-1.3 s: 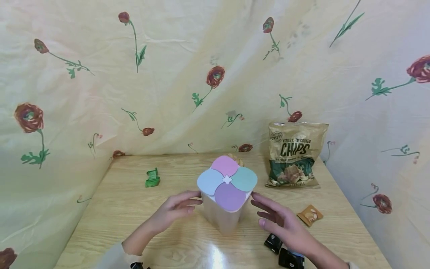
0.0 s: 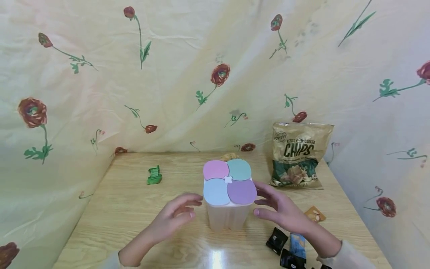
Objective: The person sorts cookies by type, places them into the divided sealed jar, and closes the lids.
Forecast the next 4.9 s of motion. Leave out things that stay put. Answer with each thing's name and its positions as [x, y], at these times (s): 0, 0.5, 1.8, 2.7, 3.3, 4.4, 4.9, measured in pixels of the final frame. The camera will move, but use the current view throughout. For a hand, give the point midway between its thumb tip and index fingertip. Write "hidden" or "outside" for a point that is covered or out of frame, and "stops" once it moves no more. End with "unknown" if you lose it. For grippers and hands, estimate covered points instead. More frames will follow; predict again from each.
left hand: [205, 205] [211, 177] [230, 183] [230, 184] [229, 184] [234, 187] [234, 188]
right hand: [259, 194] [264, 190] [252, 200] [252, 198] [253, 192] [247, 172] [272, 178]

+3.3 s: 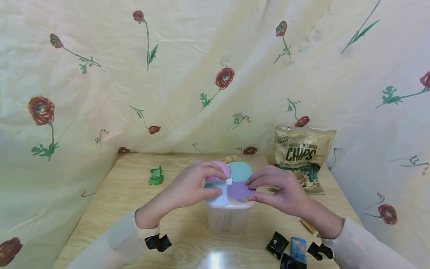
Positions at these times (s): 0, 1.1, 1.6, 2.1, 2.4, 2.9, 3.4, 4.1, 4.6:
black cookie packet: [277, 245] [277, 245] [277, 245] [277, 245] [277, 245] [277, 245] [277, 244] [274, 239] [274, 236]
right hand: [255, 194] [249, 174] [274, 181] [277, 216] [276, 225] [281, 231] [281, 238] [280, 235] [280, 233]

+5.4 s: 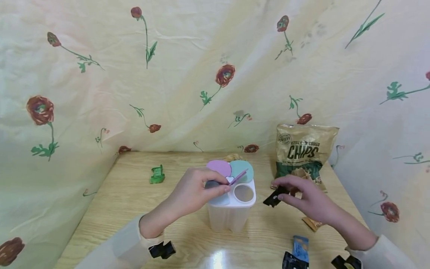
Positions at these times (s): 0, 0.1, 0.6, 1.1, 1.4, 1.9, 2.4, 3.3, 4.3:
black cookie packet: [276, 197] [273, 190] [256, 184] [247, 190] [246, 190] [244, 195] hidden hidden hidden
right hand: [282, 192] [284, 187] [274, 183] [257, 186] [254, 186] [253, 195] [264, 189] [317, 204] [327, 216]

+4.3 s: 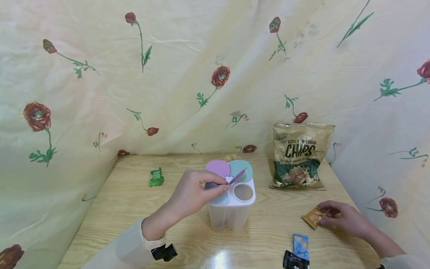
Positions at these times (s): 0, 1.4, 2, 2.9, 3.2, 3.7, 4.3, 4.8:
orange cookie packet: [314, 217] [296, 191] [263, 186] [252, 185] [249, 191] hidden hidden hidden
right hand: [325, 214] [306, 184] [275, 178] [255, 182] [252, 188] [254, 193] [281, 189] [305, 210]

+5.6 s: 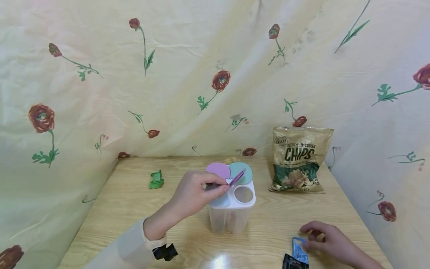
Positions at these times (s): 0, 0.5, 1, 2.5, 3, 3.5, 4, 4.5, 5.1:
blue cookie packet: [300, 250] [300, 248] [301, 247] [269, 183] [245, 184] [241, 192] hidden hidden hidden
right hand: [309, 237] [305, 240] [305, 241] [287, 181] [263, 183] [253, 189] [251, 196] [278, 197] [297, 224]

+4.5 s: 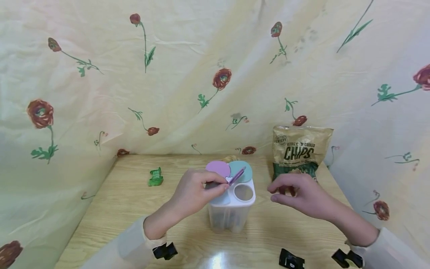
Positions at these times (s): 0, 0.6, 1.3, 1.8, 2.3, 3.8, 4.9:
black cookie packet: [292, 260] [292, 260] [292, 260] [292, 260] [291, 257] [280, 207] [248, 189]
right hand: [278, 196] [296, 223] [297, 246] [295, 252] [294, 252] [287, 201] [261, 186]

